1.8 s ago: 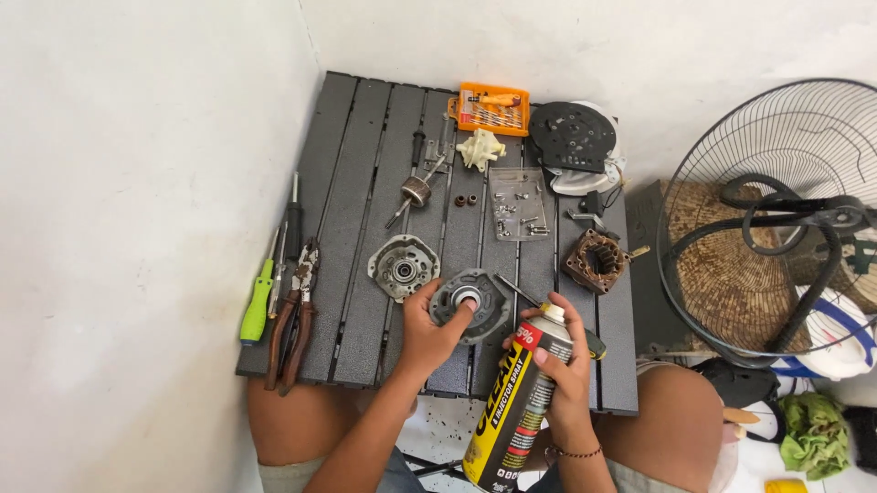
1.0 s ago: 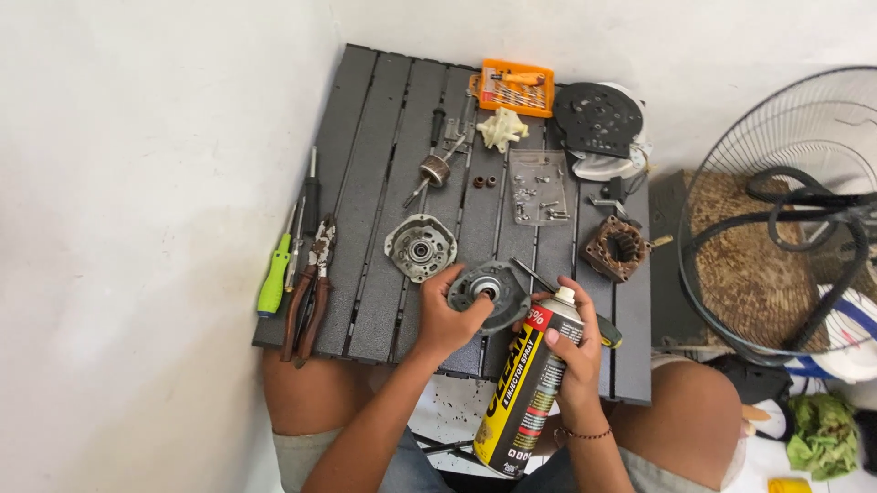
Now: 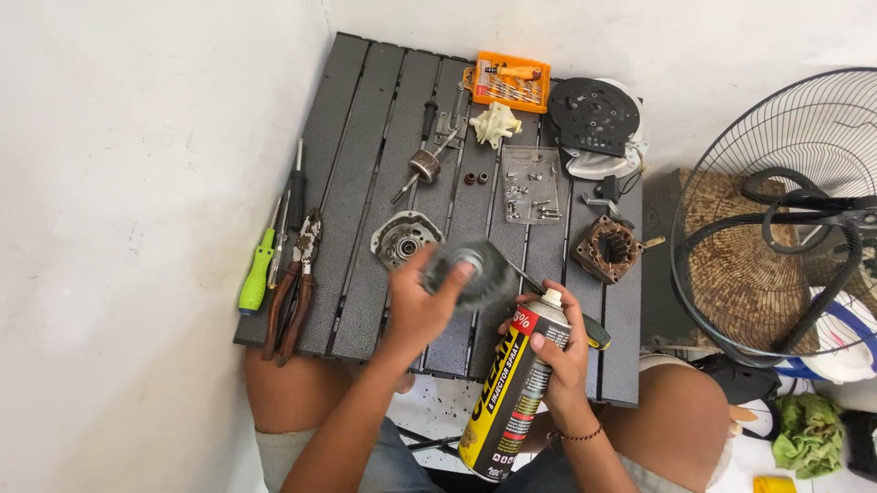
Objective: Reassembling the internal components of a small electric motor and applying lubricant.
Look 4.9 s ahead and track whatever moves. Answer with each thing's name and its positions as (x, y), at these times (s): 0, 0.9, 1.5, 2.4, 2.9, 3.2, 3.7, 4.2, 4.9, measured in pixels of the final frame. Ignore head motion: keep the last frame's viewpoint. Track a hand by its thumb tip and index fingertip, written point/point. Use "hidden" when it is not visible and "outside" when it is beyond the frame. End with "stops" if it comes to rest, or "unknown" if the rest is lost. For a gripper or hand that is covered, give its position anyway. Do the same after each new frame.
black and yellow spray can: (515, 389) (516, 387) (521, 385) (539, 352) (516, 362) stops
dark gray motor end cover: (469, 274) (351, 163) stops
light gray motor end cover: (406, 241) (406, 241) (406, 241) (466, 246) (487, 253) stops
left hand: (470, 267)/(463, 258) (327, 152)/(322, 160) (419, 256)/(380, 232) (460, 261)/(466, 248) (489, 285)/(493, 261) (495, 287)/(500, 273) stops
right hand: (533, 338)/(543, 286) (532, 337)/(540, 286) (537, 338)/(546, 285) (492, 319)/(527, 248) (475, 314)/(501, 252) (480, 313)/(503, 258) (479, 316)/(499, 260) (482, 314)/(505, 256) (480, 321)/(501, 260)

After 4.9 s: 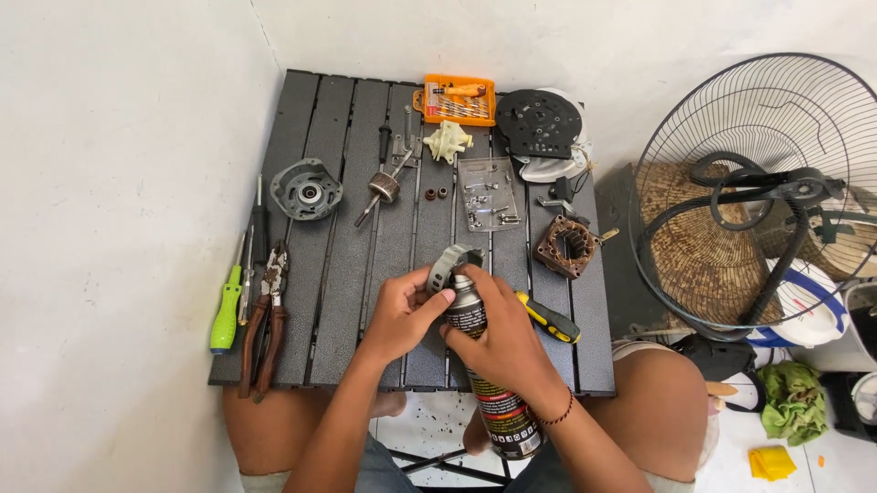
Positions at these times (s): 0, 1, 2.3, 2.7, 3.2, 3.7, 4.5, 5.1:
black and yellow spray can: (491, 368) (471, 381) stops
light gray motor end cover: (452, 268) (416, 268) (412, 266) (412, 261) (409, 258) (403, 265) (411, 269) (407, 261)
left hand: (457, 290)/(462, 279) (419, 268)/(416, 265) (416, 265)/(413, 264) (416, 260)/(411, 262) (400, 254)/(405, 257) (407, 269)/(403, 261) (416, 270)/(411, 258) (409, 266)/(405, 258)
right hand: (447, 329)/(460, 268) (471, 330)/(481, 283) stops

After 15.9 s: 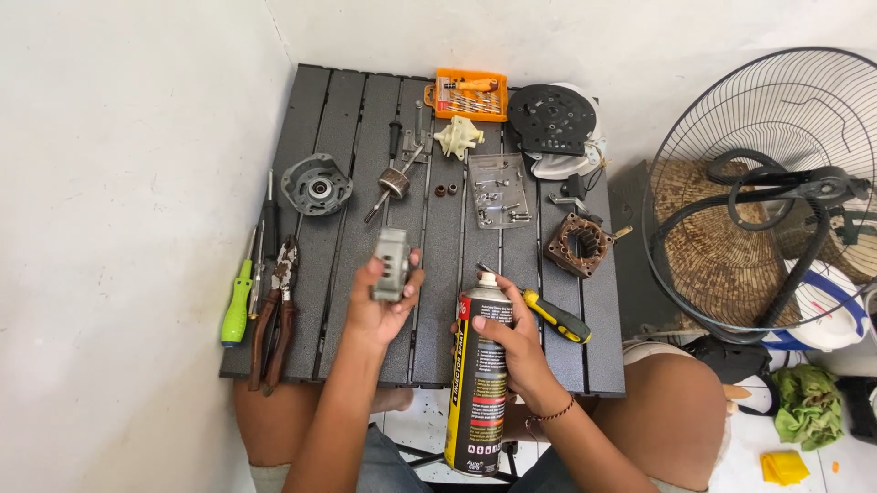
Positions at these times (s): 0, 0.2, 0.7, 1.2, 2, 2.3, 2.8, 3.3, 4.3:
light gray motor end cover: (391, 264) (375, 256) (409, 268) (444, 272) (451, 275) (455, 278) (453, 280) (445, 274) (352, 243)
left hand: (371, 256)/(403, 246) (335, 243)/(406, 232) (383, 266)/(430, 235) (454, 287)/(448, 235) (453, 282)/(456, 235) (457, 286)/(461, 239) (456, 284)/(461, 240) (449, 274)/(451, 234) (361, 272)/(362, 240)
right hand: (479, 328)/(483, 283) (478, 328)/(483, 282) (476, 328)/(485, 278) (469, 328)/(482, 274) (456, 339)/(460, 286) (460, 332)/(465, 283) (458, 334)/(459, 282) (461, 324)/(461, 274) (468, 326)/(461, 275)

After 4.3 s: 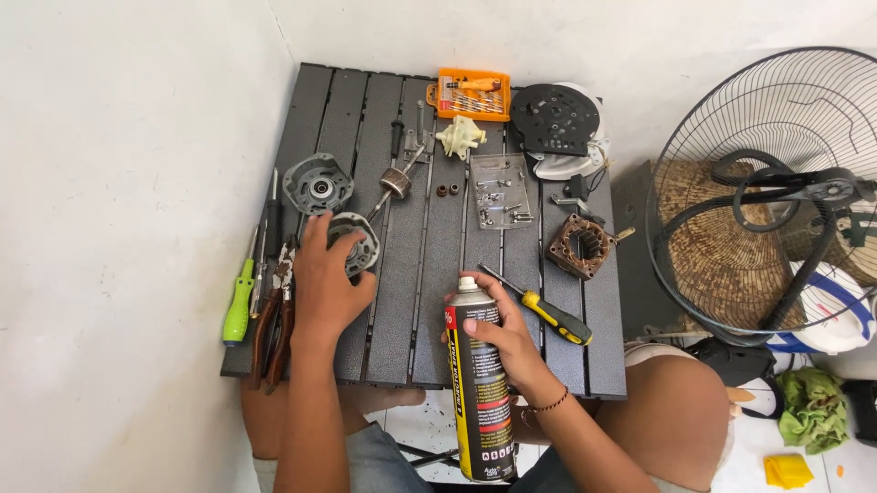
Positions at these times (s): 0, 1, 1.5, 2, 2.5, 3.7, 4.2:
dark gray motor end cover: (318, 185) (342, 137) stops
light gray motor end cover: (352, 244) (343, 190) (330, 189) stops
small brown bushing: (454, 189) (454, 189) (454, 189) (454, 201) (454, 214) (449, 281) (449, 275)
left hand: (361, 274)/(362, 241) (329, 221)/(346, 155) (419, 241)/(421, 220) (454, 199)/(447, 194) (457, 218)/(453, 208) (448, 286)/(452, 276) (449, 279)/(449, 271)
right hand: (467, 329)/(461, 277) (467, 329)/(459, 278) (468, 324)/(462, 277) (470, 323)/(461, 276) (473, 314)/(472, 265) (448, 323)/(452, 280) (451, 318)/(456, 272)

